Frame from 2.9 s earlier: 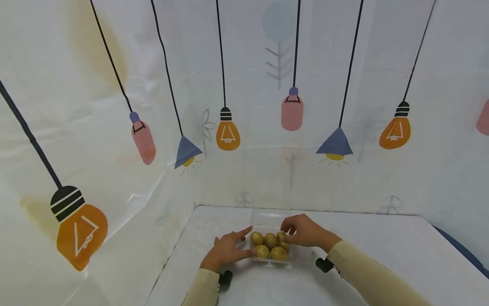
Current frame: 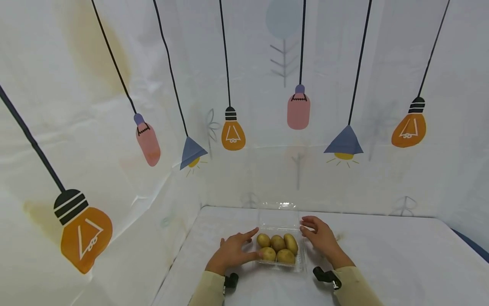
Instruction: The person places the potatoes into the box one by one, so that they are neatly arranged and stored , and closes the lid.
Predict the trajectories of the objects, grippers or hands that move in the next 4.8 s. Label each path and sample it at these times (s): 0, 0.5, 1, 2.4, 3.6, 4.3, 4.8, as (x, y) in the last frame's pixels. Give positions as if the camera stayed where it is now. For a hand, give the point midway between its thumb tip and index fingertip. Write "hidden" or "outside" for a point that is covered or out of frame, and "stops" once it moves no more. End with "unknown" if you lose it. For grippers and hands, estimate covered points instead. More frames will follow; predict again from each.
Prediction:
left hand: (261, 244) (261, 244) (261, 244) (250, 239) (255, 243) (255, 247) (255, 252)
right hand: (304, 226) (305, 223) (301, 224) (305, 234) (307, 244) (305, 249) (306, 250)

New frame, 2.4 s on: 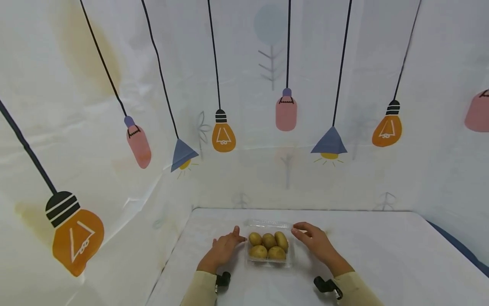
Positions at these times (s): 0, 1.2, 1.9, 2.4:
left hand: (242, 238) (247, 242) (247, 246) (247, 250)
right hand: (295, 231) (296, 240) (295, 246) (296, 246)

